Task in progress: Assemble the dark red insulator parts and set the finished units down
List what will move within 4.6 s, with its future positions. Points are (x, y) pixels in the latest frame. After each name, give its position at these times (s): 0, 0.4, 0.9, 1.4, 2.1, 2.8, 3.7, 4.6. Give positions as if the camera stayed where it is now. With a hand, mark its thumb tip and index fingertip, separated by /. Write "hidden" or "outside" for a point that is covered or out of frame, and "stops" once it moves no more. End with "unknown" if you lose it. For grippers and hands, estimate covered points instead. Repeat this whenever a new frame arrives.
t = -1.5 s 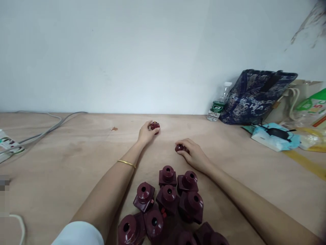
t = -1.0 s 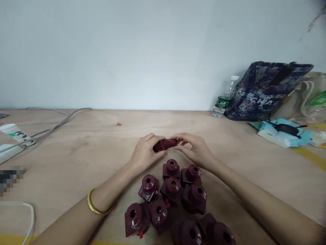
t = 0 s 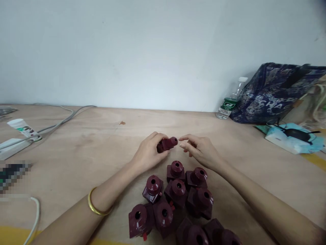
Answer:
dark red insulator base: (164, 145) (160, 173) (160, 173) (160, 173) (160, 173) (160, 173) (160, 173) (157, 135)
dark red insulator cap: (173, 142) (160, 164) (160, 164) (160, 164) (160, 164) (160, 164) (161, 165) (191, 148)
dark red insulator base: (176, 174) (176, 174) (178, 162) (178, 153) (145, 126) (148, 125) stops
dark red insulator cap: (177, 167) (177, 167) (184, 151) (185, 147) (200, 142) hidden (202, 142) (202, 142)
dark red insulator base: (196, 180) (196, 180) (196, 180) (196, 180) (196, 180) (177, 147) hidden (152, 130)
dark red insulator cap: (200, 174) (200, 174) (200, 174) (200, 174) (200, 174) (185, 143) (196, 147) (196, 147)
left hand: (168, 150)/(169, 141) (148, 147)/(155, 156) (179, 143)/(183, 151) (183, 159)/(183, 149) (148, 128)/(138, 120) (181, 156)/(180, 146) unknown
right hand: (180, 143)/(180, 143) (192, 139)/(189, 140) (185, 147)/(184, 155) (181, 146)/(183, 149) (196, 155)/(192, 144) (180, 145)/(179, 145) (162, 169)/(158, 161) (184, 159)/(180, 151)

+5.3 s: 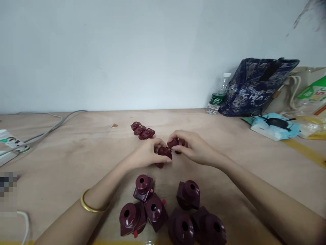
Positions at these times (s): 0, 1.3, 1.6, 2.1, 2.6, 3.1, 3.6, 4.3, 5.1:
dark red insulator base: (164, 154) (142, 129) stops
dark red insulator cap: (173, 143) hidden hidden hidden (183, 148) stops
dark red insulator base: (188, 196) (162, 153) (159, 154) (149, 134) stops
dark red insulator cap: (191, 189) (170, 148) (169, 150) (172, 153) (177, 145) stops
dark red insulator base: (181, 225) (181, 225) (181, 225) (181, 225) (178, 199) (156, 153) (136, 137) stops
dark red insulator cap: (184, 225) (184, 225) (184, 225) (184, 225) (180, 183) (167, 150) (171, 152) (170, 142) (170, 142)
dark red insulator base: (155, 214) (155, 214) (155, 214) (155, 214) (155, 214) (155, 214) (155, 214) (161, 202) (152, 150)
dark red insulator cap: (154, 209) (154, 209) (154, 209) (154, 209) (154, 209) (154, 209) (154, 209) (162, 192) (169, 143)
left hand: (171, 162)/(169, 151) (168, 159)/(166, 149) (167, 158)/(164, 150) (152, 139)/(140, 127) (163, 149)/(165, 156) (168, 162)/(164, 151) (143, 137)/(133, 131) (172, 155)/(165, 157) (161, 156)/(154, 146)
right hand: (175, 145)/(171, 144) (171, 151)/(165, 149) (169, 150)/(166, 146) (176, 157)/(170, 151) (183, 190)/(177, 186) (169, 151)/(164, 149) (170, 158)/(168, 153) (168, 205)/(167, 192) (174, 149)/(165, 147)

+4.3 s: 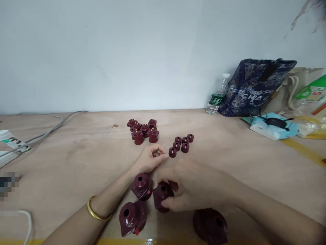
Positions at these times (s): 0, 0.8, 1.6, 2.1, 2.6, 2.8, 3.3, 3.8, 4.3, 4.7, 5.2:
dark red insulator base: (162, 199) (153, 149) (142, 135) stops
dark red insulator cap: (164, 190) (170, 143) hidden hidden (171, 148) stops
dark red insulator base: (143, 188) (143, 188) (156, 175) (160, 154) (152, 140) stops
dark red insulator cap: (141, 180) (141, 180) (162, 161) (167, 153) (181, 161) (179, 155) hidden hidden hidden (187, 142) (187, 142)
dark red insulator base: (208, 225) (208, 225) (208, 225) (208, 225) (208, 225) (208, 225) (158, 160) (154, 163) (142, 151) (137, 143) (136, 144)
dark red insulator cap: (216, 223) (216, 223) (216, 223) (216, 223) (216, 223) (216, 223) (168, 158) (163, 161) (178, 161) (189, 148) (189, 148)
dark red insulator base: (132, 220) (132, 220) (132, 220) (132, 220) (132, 220) (132, 220) (132, 220) (132, 220) (132, 220) (134, 218) (154, 164)
dark red insulator cap: (128, 213) (128, 213) (128, 213) (128, 213) (128, 213) (128, 213) (128, 213) (128, 213) (128, 213) (148, 184) (165, 159)
left hand: (172, 154)/(166, 157) (162, 155)/(155, 146) (160, 145)/(162, 154) (169, 164)/(163, 153) (156, 146)/(148, 129) (158, 144)/(152, 134) (171, 170)/(171, 159) (166, 173)/(160, 161) (149, 154)/(141, 146) (144, 143)/(138, 137) (165, 169)/(161, 161)
right hand: (169, 203)/(168, 190) (174, 149)/(165, 146) (162, 168)/(157, 164) (166, 157)/(166, 153) (187, 158)/(180, 160) (189, 170)/(183, 163) (168, 162)/(164, 156) (166, 168)/(159, 161) (184, 159)/(178, 159) (134, 234)/(129, 213) (166, 159)/(164, 158)

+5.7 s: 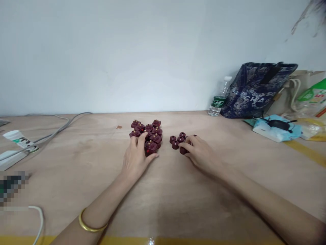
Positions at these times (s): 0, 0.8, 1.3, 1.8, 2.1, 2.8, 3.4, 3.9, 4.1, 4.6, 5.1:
dark red insulator base: (155, 139) (155, 139) (155, 139) (155, 139) (155, 139) (155, 139) (155, 139) (166, 149) (165, 153) (170, 159) (171, 159)
dark red insulator cap: (194, 149) (194, 149) (194, 149) (194, 149) (194, 149) (194, 149) (194, 148) (193, 150) (191, 149) (182, 157) (182, 157)
dark red insulator base: (151, 147) (164, 163) (169, 167) (168, 164) (170, 166) (172, 167) (187, 190) stops
dark red insulator cap: (183, 149) (185, 158) (181, 164) (182, 162) (182, 162) (183, 165) (189, 181) stops
left hand: (156, 153)/(148, 134) (173, 167)/(169, 155) (180, 174)/(178, 158) (179, 175)/(175, 157) (180, 176)/(179, 158) (178, 173)/(179, 159) (194, 216)/(184, 172) (169, 155)/(166, 143) (174, 160)/(169, 148) (180, 167)/(176, 152) (181, 167)/(178, 152)
right hand: (187, 153)/(180, 148) (190, 162)/(184, 153) (187, 166)/(179, 160) (191, 164)/(182, 157) (184, 166)/(180, 159) (184, 162)/(180, 163) (196, 151)/(193, 141) (195, 153)/(188, 144) (194, 153)/(187, 145) (187, 159)/(179, 152) (188, 159)/(179, 153)

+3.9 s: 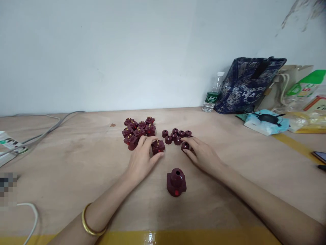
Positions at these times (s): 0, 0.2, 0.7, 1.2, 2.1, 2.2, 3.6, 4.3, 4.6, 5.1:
dark red insulator base: (158, 146) (157, 149) (161, 156) (162, 155) (158, 165) (160, 177) (161, 196) stops
dark red insulator cap: (178, 140) (178, 140) (178, 140) (178, 140) (178, 140) (178, 140) (170, 152) stops
dark red insulator base: (131, 141) (131, 141) (131, 141) (131, 141) (131, 141) (131, 141) (160, 154) (161, 156) (160, 155) (158, 155)
dark red insulator cap: (185, 146) (182, 145) (171, 153) (172, 153) (159, 157) (159, 170) (162, 191) stops
left hand: (161, 151)/(158, 139) (165, 156)/(161, 144) (171, 163)/(167, 148) (172, 163)/(169, 149) (163, 177)/(162, 161) (159, 186)/(167, 171) (166, 160)/(166, 147) (168, 162)/(166, 150) stops
right hand: (187, 149)/(180, 140) (185, 149)/(179, 141) (177, 155)/(169, 148) (178, 154)/(169, 149) (186, 143)/(181, 137) (186, 146)/(177, 138) (172, 157)/(169, 148) (172, 158)/(169, 148) (172, 157)/(170, 148) (178, 155)/(170, 147)

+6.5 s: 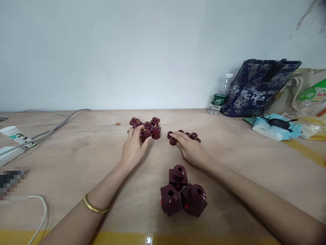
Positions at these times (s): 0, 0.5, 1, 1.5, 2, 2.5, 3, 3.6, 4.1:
dark red insulator base: (156, 131) (156, 131) (156, 131) (156, 131) (156, 131) (156, 131) (161, 143) (165, 149) (166, 151)
dark red insulator cap: (179, 138) (179, 138) (179, 138) (179, 138) (179, 138) (179, 138) (178, 139) (174, 146) (176, 148)
dark red insulator base: (146, 134) (157, 142) (159, 151) (161, 153) (161, 156) (165, 182) stops
dark red insulator cap: (173, 141) (173, 145) (170, 148) (171, 150) (168, 151) (166, 173) stops
left hand: (153, 140)/(149, 133) (161, 146)/(156, 139) (162, 156)/(167, 144) (164, 158)/(168, 146) (166, 161)/(169, 149) (161, 143)/(161, 141) (168, 148)/(162, 140) (172, 153)/(170, 144) (173, 154)/(171, 145)
right hand: (181, 145)/(172, 137) (176, 149)/(171, 140) (172, 153)/(167, 144) (169, 153)/(168, 148) (169, 151)/(167, 137) (186, 140)/(177, 132) (182, 142)/(175, 137) (173, 147)/(176, 146) (172, 150)/(172, 146)

